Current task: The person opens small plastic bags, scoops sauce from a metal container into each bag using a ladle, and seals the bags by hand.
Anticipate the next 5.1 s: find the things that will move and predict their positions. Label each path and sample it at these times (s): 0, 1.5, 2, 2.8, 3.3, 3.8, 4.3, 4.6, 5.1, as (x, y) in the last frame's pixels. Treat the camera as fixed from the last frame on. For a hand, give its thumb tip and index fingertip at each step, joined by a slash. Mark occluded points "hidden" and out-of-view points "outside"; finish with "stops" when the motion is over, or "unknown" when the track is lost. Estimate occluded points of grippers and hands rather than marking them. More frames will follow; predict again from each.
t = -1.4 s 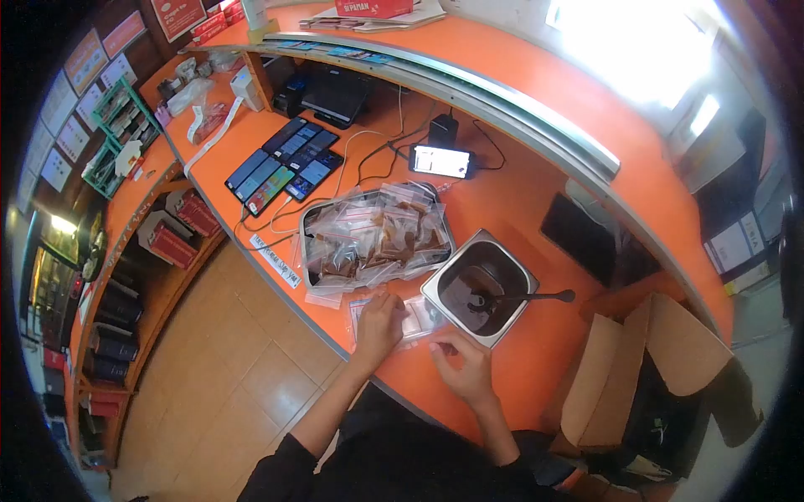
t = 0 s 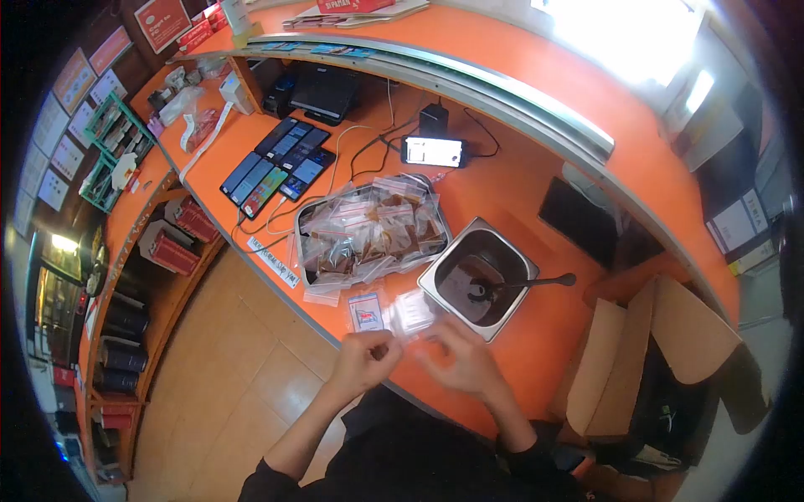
black plastic ladle: (523, 284) (523, 284) (523, 284) (511, 302) (490, 327) (507, 340) (514, 313) (519, 300) (532, 292)
square metal sauce container: (479, 279) (479, 279) (479, 279) (479, 279) (494, 286) (492, 293) (484, 279) (479, 277) (476, 278)
small clear zip bag: (408, 320) (436, 325) (463, 326) (453, 233) (479, 241) (482, 257) (455, 239) (436, 229) (430, 241)
left hand: (394, 343)/(392, 349) (416, 331)/(414, 281) (464, 342)/(470, 306) (465, 233)/(455, 209) (486, 244)/(484, 215) (488, 263)/(490, 231) (467, 245)/(461, 218) (446, 235)/(434, 213) (450, 247)/(430, 220)
right hand: (426, 351)/(432, 340) (469, 330)/(469, 328) (482, 322)/(485, 324) (520, 300)/(516, 297) (492, 338)/(492, 325) (507, 344)/(507, 336) (552, 331)/(536, 323) (558, 319)/(541, 310) (579, 319)/(560, 305)

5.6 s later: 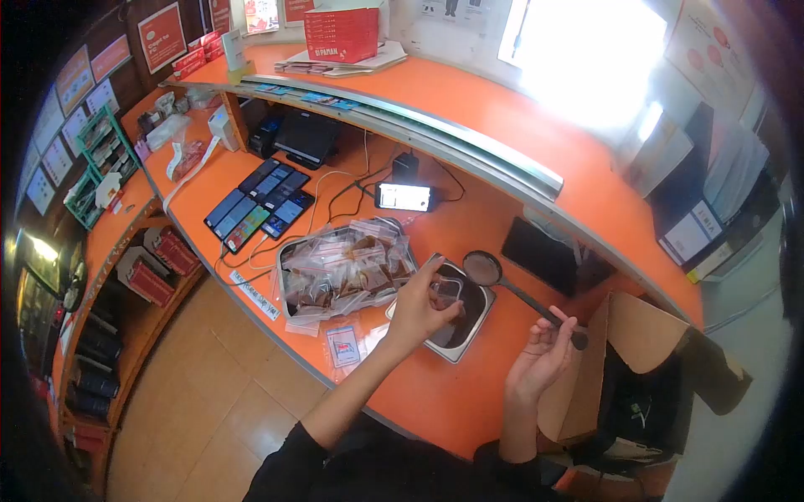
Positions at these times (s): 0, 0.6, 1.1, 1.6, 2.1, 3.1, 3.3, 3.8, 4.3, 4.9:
black plastic ladle: (523, 296) (534, 300) (523, 305) (527, 301) (488, 316) (486, 298) stops
small clear zip bag: (443, 292) (460, 292) (458, 292) (436, 288) (436, 301) (361, 358) (367, 355) (351, 340) (344, 333) (337, 266)
left hand: (457, 305)/(441, 259) (474, 306)/(460, 255) (475, 305)/(459, 256) (448, 300)/(432, 256) (454, 309)/(433, 292) (360, 354)/(359, 349) (188, 275)/(167, 253) (236, 280)/(247, 256) (351, 330)/(351, 326) (334, 257)/(329, 253)
right hand: (578, 323)/(556, 308) (587, 331)/(562, 313) (574, 329)/(552, 316) (569, 322)/(549, 309) (481, 328)/(509, 303) (370, 349)/(375, 347) (368, 344)/(373, 341) (348, 331)/(352, 325) (354, 333)/(359, 325) (369, 356)/(374, 355)

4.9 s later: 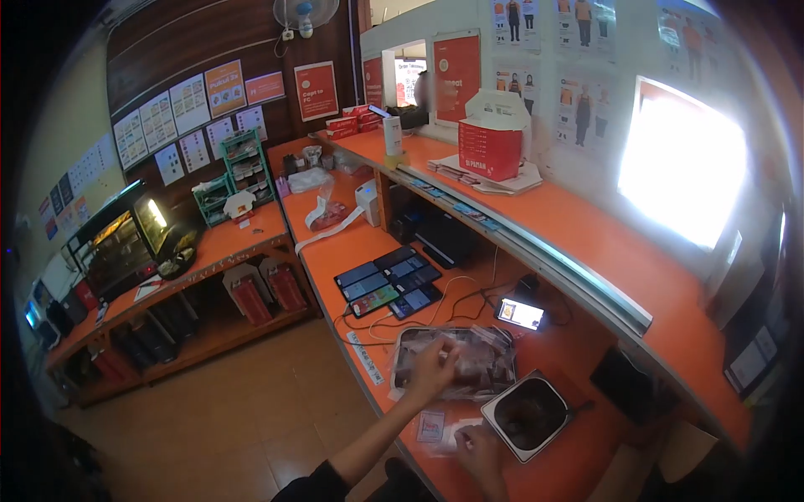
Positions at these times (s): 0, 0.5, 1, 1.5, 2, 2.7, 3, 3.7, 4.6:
small clear zip bag: hidden (450, 435) (458, 435) (464, 434) (456, 434) (453, 437) (458, 439) (459, 437) (480, 434)
left hand: (458, 352)/(454, 346) (434, 424)/(436, 418) (433, 439)/(442, 442) (446, 442)/(455, 442) (441, 424)/(453, 428) (445, 425)/(436, 418) (456, 452)/(453, 456) (454, 457)/(452, 415) (477, 445)/(480, 423)
right hand: (455, 437)/(458, 438) (465, 435)/(468, 434) (470, 434)/(471, 435) (477, 434)/(480, 431) (444, 441)/(445, 430) (459, 445)/(464, 444) (456, 451)/(461, 451) (479, 438)/(482, 434) (509, 443)/(516, 433)

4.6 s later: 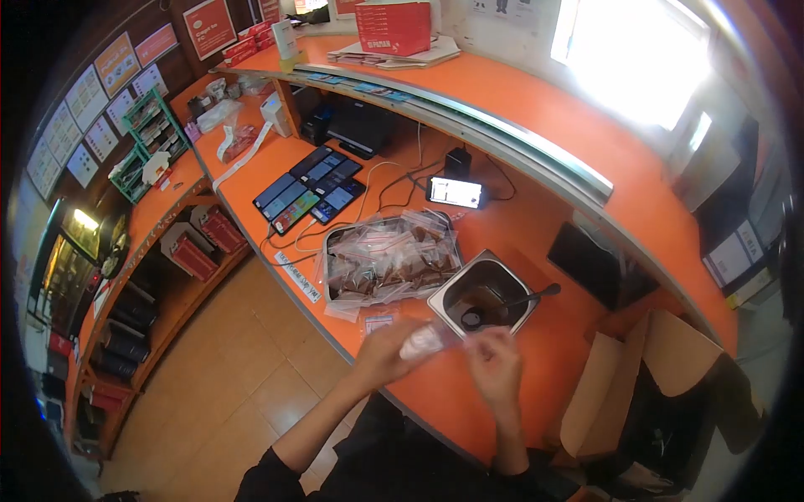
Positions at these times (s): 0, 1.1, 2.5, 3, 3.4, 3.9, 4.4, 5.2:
black plastic ladle: (513, 304) (522, 347) (541, 327) (575, 308) (584, 319) (575, 331) (582, 330) (569, 313)
square metal sauce container: (484, 299) (500, 318) (489, 317) stops
small clear zip bag: (430, 340) (496, 272) (458, 287) (504, 302) (511, 303) (510, 304) (513, 305) (487, 303)
left hand: (429, 353)/(426, 326) (504, 279)/(503, 249) (480, 297)/(462, 264) (521, 320)/(510, 267) (530, 325)/(521, 270) (531, 327)/(520, 273) (532, 324)/(523, 272) (504, 315)/(494, 267)
right hand: (465, 347)/(471, 334) (522, 349)/(517, 347) (581, 345)/(569, 339) (631, 333)/(612, 320) (638, 348)/(616, 331) (623, 357)/(602, 342) (631, 363)/(610, 346) (619, 339)/(599, 323)

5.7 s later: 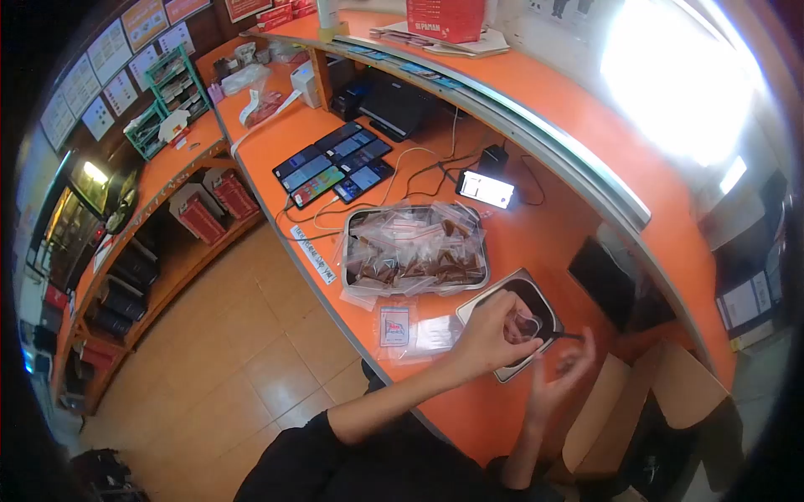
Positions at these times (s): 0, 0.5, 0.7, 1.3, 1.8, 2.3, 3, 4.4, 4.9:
small clear zip bag: (521, 329) (511, 345) (499, 347) (469, 345) (449, 337) (392, 246) hidden hidden hidden
small clear zip bag: hidden hidden hidden hidden hidden (430, 332) (419, 339) (430, 343) (447, 344)
left hand: (538, 343)/(524, 317) (507, 338)/(506, 333) (491, 333)/(491, 330) (470, 335)/(472, 333) (439, 320)/(437, 323) (409, 252)/(397, 234) (408, 332)/(414, 332) (414, 360)/(410, 345) (442, 365)/(446, 315)
right hand: (543, 353)/(575, 332) (527, 345)/(532, 344) (514, 341)/(518, 342) (485, 340)/(491, 338) (483, 344)/(487, 341) (437, 337)/(439, 333) (413, 355)/(415, 343) (450, 355)/(455, 355) (475, 359)/(473, 354)

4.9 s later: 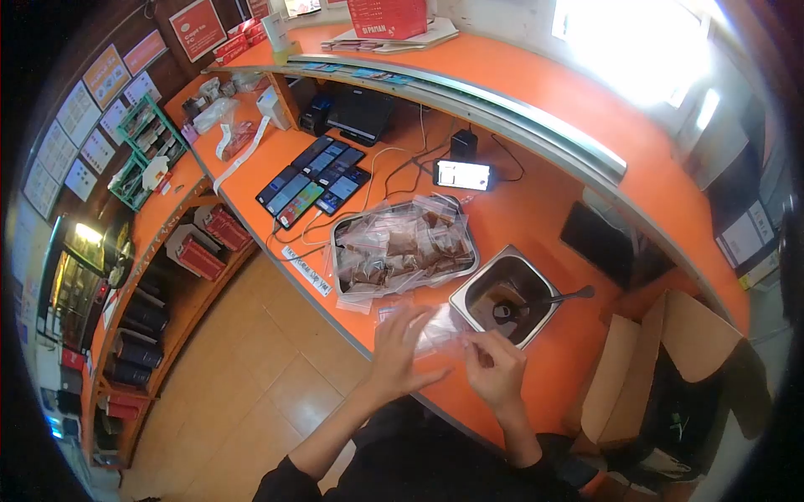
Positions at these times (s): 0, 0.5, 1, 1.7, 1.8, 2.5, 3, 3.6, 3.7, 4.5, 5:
black plastic ladle: (544, 302) (544, 302) (543, 304) (509, 317) (497, 338) (513, 336) (533, 309) (532, 319) (538, 329) (532, 324) (539, 335)
square metal sauce container: (505, 300) (505, 300) (505, 300) (520, 303) (517, 301) (514, 303) (515, 302) (515, 301) (514, 301) (522, 311) (513, 309)
small clear zip bag: (442, 333) (462, 347) (474, 252) (498, 257) (493, 258) (490, 259) (492, 262) (496, 263) (495, 262) (508, 277) (502, 274)
left hand: (441, 355)/(432, 305) (470, 354)/(469, 323) (488, 259)/(474, 229) (513, 260)/(507, 236) (510, 262)/(503, 237) (505, 263)/(502, 239) (506, 264)/(506, 242) (508, 264)/(510, 244) (506, 264)/(508, 244) (516, 280)/(518, 258) (510, 277)/(510, 256)
right hand: (471, 343)/(467, 339) (490, 339)/(496, 333) (567, 292)/(568, 294) (508, 347)/(511, 330) (501, 363)/(499, 346) (516, 344)/(519, 334) (532, 332)/(535, 322) (531, 339)/(535, 328) (535, 352)/(537, 341) (536, 328)/(541, 324) (569, 337)/(554, 337)

